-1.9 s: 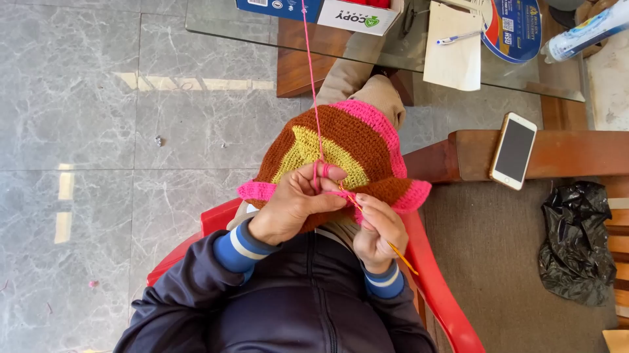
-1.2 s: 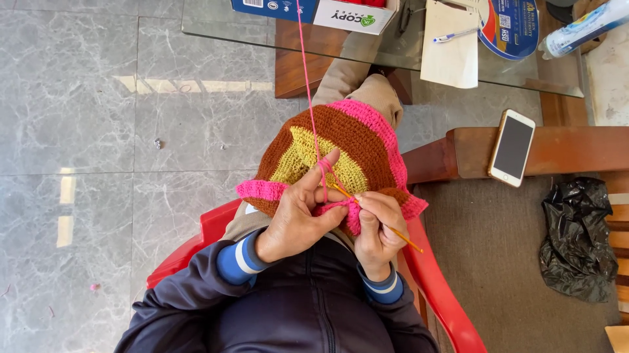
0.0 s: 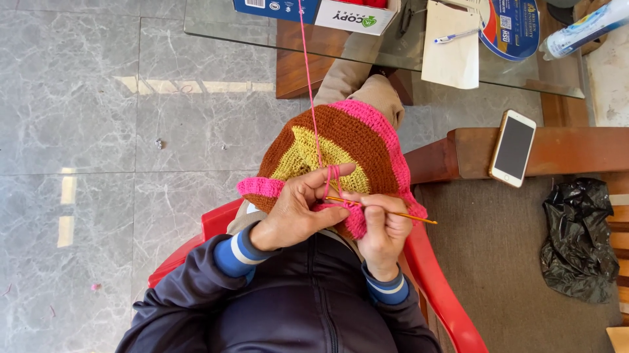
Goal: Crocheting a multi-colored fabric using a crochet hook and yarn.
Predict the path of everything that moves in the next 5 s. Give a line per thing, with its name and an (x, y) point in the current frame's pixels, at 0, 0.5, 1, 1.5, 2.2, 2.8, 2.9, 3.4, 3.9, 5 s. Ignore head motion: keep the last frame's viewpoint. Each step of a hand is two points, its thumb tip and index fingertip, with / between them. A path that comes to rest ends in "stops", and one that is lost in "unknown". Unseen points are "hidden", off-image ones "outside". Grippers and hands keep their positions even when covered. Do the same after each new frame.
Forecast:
orange crochet hook: (383, 211) (384, 216) (389, 215) (367, 222) (394, 240) (394, 245) (398, 240) (367, 218) (391, 208) (400, 239)
pink yarn strand: (311, 93) (292, 87) (308, 85) (311, 85) (308, 91) (306, 92) (306, 92) (306, 91) (298, 94) (293, 94)
left hand: (349, 216)/(354, 165) (301, 175)/(292, 201) (350, 228)/(316, 130) (356, 220)/(323, 142) (343, 221)/(346, 151) (329, 218)/(343, 165) (330, 218)/(345, 166) (350, 220)/(342, 151) (334, 216)/(348, 167) (332, 208)/(337, 188)
right hand: (371, 204)/(362, 202) (375, 213)/(362, 219) (382, 214)/(374, 208) (352, 215)/(357, 207) (384, 235)/(380, 225) (388, 246)/(381, 233) (393, 238)/(382, 227) (350, 209)/(351, 202) (398, 203)/(384, 204) (388, 227)/(379, 229)

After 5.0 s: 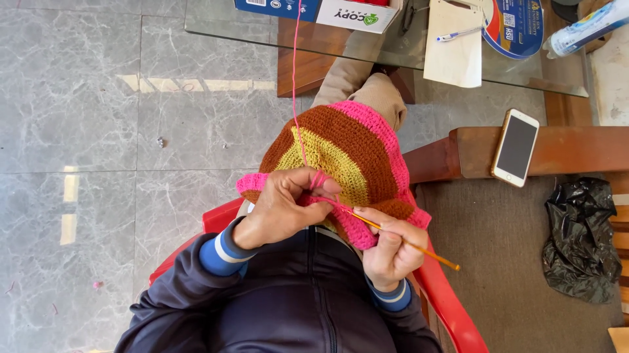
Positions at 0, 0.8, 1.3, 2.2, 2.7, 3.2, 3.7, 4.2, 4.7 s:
orange crochet hook: (401, 238) (392, 226) (394, 234) (409, 225) (405, 221) (383, 225) (398, 240) (393, 244) (401, 237)
pink yarn strand: (294, 93) (289, 87) (314, 86) stops
left hand: (333, 207)/(338, 188) (320, 174)/(322, 164) (359, 225)/(333, 141) (346, 217)/(343, 152) (347, 212)/(346, 155) (345, 212)/(347, 161) (337, 212)/(349, 165) (336, 211)/(346, 168) (337, 220)/(349, 179)
right hand: (389, 227)/(380, 229) (390, 221)/(376, 223) (388, 225)/(384, 220) (417, 221)/(399, 218) (410, 218)/(391, 217) (375, 224)/(372, 212) (396, 235)/(387, 228) (390, 244)/(387, 233) (399, 235)/(386, 231)

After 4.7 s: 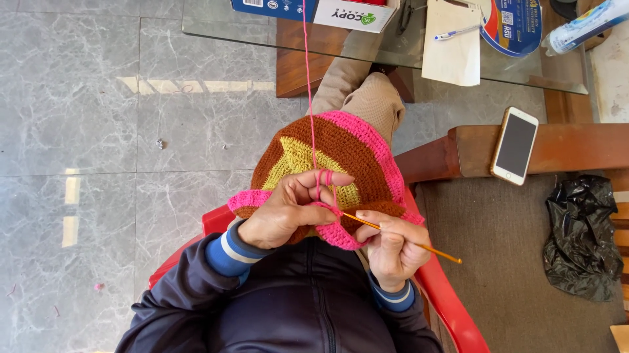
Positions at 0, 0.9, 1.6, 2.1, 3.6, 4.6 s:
orange crochet hook: (401, 237) (378, 221) (392, 229) (390, 205) (404, 220) (383, 234)
left hand: (336, 221)/(348, 179) (352, 226)/(355, 174) (355, 222)/(331, 135) (341, 212)/(343, 158) (334, 199)/(313, 206) (345, 220)/(338, 151)
right hand: (398, 235)/(385, 231) (364, 216)/(361, 210) (370, 213)/(371, 208) (405, 204)/(390, 201) (409, 216)/(393, 218) (381, 235)/(373, 220)

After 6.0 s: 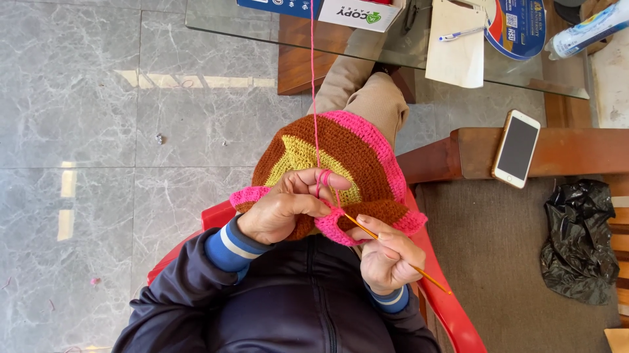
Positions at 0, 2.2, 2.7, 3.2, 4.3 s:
orange crochet hook: (396, 252) (362, 151) (363, 154) (380, 186) (385, 213)
pink, brown and yellow crocheted fabric: (328, 175) (304, 176) (303, 177) (318, 185) (316, 170)
pink yarn strand: (313, 93) (285, 75) (283, 73) (307, 91) (307, 80)
left hand: (328, 212)/(347, 185) (337, 157)/(340, 160) (338, 160)/(341, 162) (346, 191)/(345, 203) (348, 208)/(358, 154)

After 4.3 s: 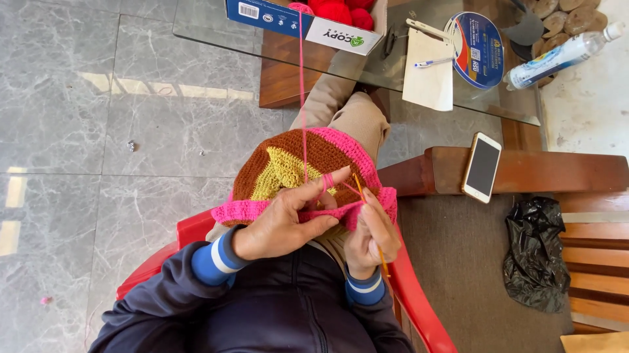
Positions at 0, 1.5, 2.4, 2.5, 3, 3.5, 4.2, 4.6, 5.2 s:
orange crochet hook: (371, 226) (343, 234) (356, 225) (354, 224) (375, 244) (364, 227) (371, 239) (379, 245) (381, 245)
pink yarn strand: (302, 96) (294, 95) (290, 93) (298, 93) (289, 90) (299, 92) (292, 90) (290, 92) (298, 95)
left hand: (337, 220)/(348, 168) (330, 216)/(333, 173) (336, 218)/(315, 156) (335, 220)/(318, 158) (329, 219)/(326, 155) (341, 227)/(336, 166) (330, 217)/(334, 161) (327, 215)/(339, 171) (318, 223)/(338, 194)
right hand: (362, 210)/(364, 204) (330, 217)/(330, 213) (343, 218)/(343, 212) (337, 215)/(340, 209) (368, 237)/(362, 229) (348, 217)/(351, 213) (371, 247)/(368, 232) (381, 247)/(378, 237) (388, 247)/(383, 240)

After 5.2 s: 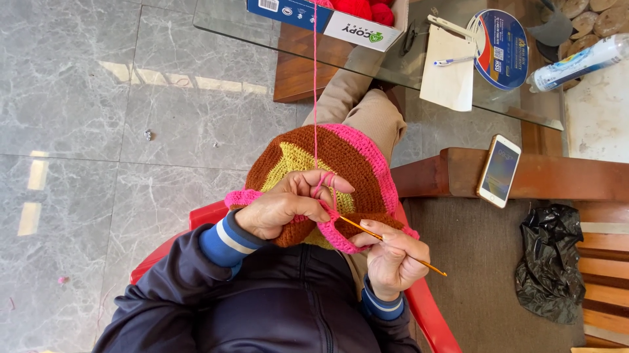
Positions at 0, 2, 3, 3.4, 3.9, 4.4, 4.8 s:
orange crochet hook: (392, 245) hidden (396, 239) (379, 236) (393, 241) (458, 246) (401, 240)
pink, brown and yellow crocheted fabric: (321, 183) (352, 190) (351, 201) (347, 204) (344, 204) (363, 200) (349, 201)
pink yarn strand: (316, 88) (337, 79) (346, 83) (346, 82) (344, 80) (388, 103) (367, 101)
left hand: (328, 220)/(351, 191) (326, 201)/(332, 180) (340, 191)/(343, 172) (340, 189)/(342, 171) (339, 194)/(341, 172) (381, 215)/(387, 186) (373, 221)/(384, 197)
right hand: (399, 248)/(394, 240) (467, 350)/(439, 341) (401, 247)/(380, 231) (365, 239)/(372, 222) (375, 240)/(385, 230) (446, 233)/(441, 232) (386, 219)/(382, 211)

